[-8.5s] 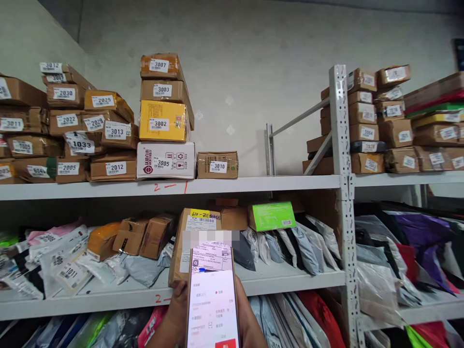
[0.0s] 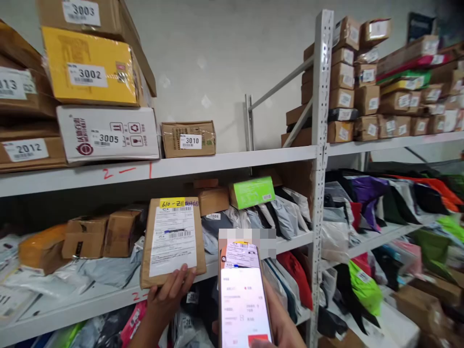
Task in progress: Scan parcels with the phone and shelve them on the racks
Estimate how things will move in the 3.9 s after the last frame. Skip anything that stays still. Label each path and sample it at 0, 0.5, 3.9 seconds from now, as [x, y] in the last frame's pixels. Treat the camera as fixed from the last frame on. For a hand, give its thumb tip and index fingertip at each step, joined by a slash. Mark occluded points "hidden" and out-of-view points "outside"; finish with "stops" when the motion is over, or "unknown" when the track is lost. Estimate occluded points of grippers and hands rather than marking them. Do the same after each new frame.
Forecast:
flat cardboard box with yellow tape label: [173, 240] [172, 239] [194, 84]
left hand: [183, 277]/[194, 269] [186, 276]/[194, 271] [197, 111]/[193, 53]

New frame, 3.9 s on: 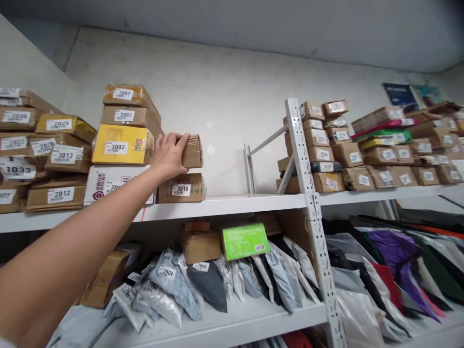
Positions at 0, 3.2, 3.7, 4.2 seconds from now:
smartphone: hidden [179, 301] [180, 303] [188, 322]
flat cardboard box with yellow tape label: [186, 152] [177, 160] stops
plain brown cardboard box: [202, 246] hidden hidden [181, 261]

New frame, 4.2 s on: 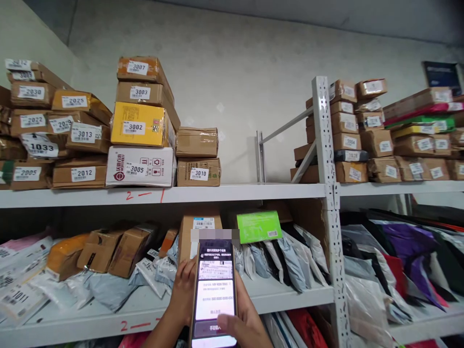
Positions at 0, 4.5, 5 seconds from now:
plain brown cardboard box: [199, 242] [193, 113] [193, 113]
cardboard box printed BABI: [130, 251] [136, 239] [175, 295]
left hand: [199, 278]/[207, 262] [114, 238]/[99, 240] [143, 324]/[167, 298]

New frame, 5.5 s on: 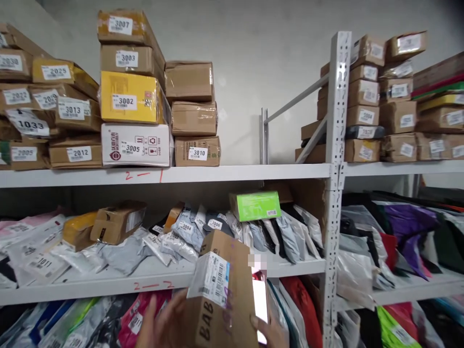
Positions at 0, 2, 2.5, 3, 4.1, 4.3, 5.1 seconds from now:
smartphone: hidden [253, 330] [258, 336] outside [297, 338] [290, 313] [283, 287]

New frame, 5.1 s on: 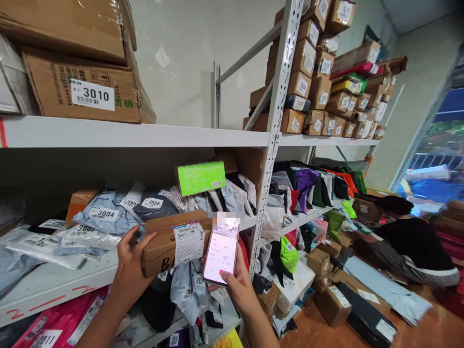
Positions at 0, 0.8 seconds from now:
smartphone: [222, 250] [234, 252]
cardboard box printed BABI: [176, 243] [185, 247]
left hand: [159, 256]/[153, 233] [153, 259]/[156, 243]
right hand: [221, 271]/[232, 240] [239, 286]/[240, 246]

